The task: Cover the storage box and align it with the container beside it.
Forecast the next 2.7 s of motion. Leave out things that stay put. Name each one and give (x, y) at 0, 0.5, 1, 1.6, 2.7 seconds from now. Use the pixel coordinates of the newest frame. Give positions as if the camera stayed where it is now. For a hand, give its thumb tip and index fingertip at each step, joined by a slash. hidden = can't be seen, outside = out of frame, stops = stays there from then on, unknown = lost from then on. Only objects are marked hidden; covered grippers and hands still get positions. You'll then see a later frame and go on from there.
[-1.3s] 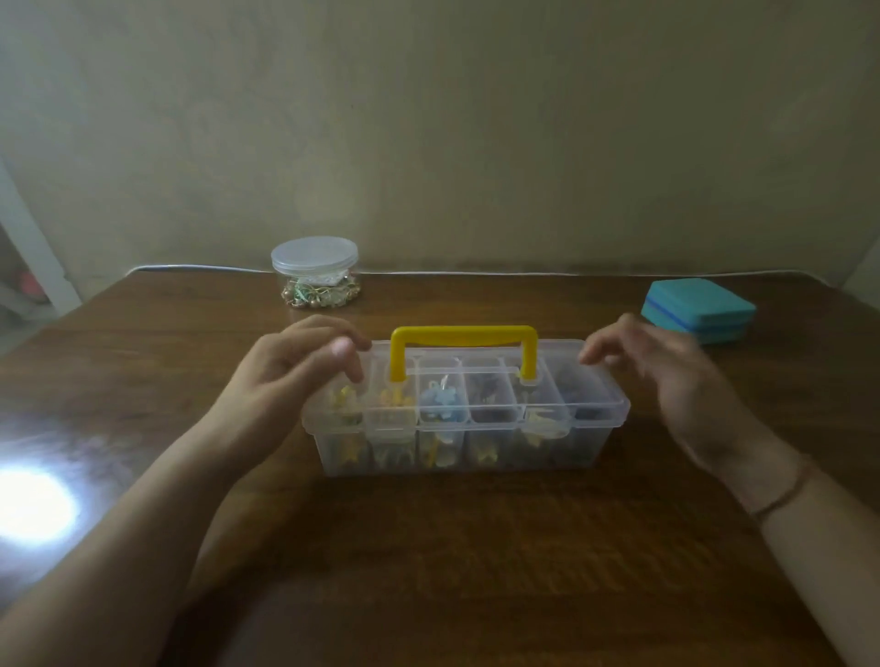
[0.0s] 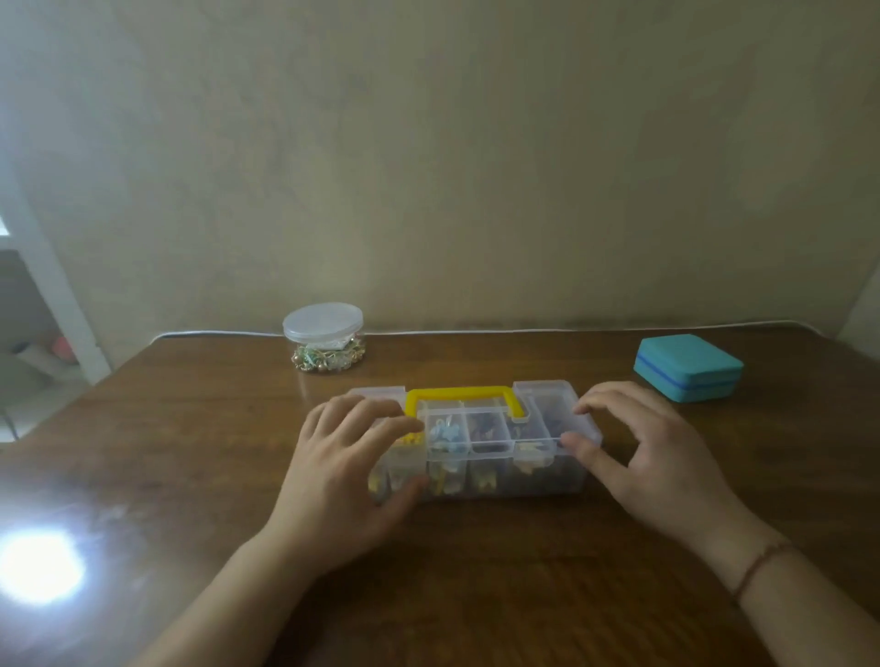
clear storage box with yellow handle: (470, 440) (473, 448) (482, 408) (461, 322) (471, 318)
round clear lidded jar: (326, 337) (326, 337) (326, 337) (326, 337) (422, 270)
left hand: (425, 476)/(419, 428) (327, 362)/(295, 338) (419, 411)/(418, 386) (425, 325)/(419, 305) (442, 292)/(401, 254)
right hand: (568, 436)/(567, 409) (653, 396)/(705, 362) (542, 404)/(538, 370) (502, 324)/(509, 304) (652, 388)/(695, 346)

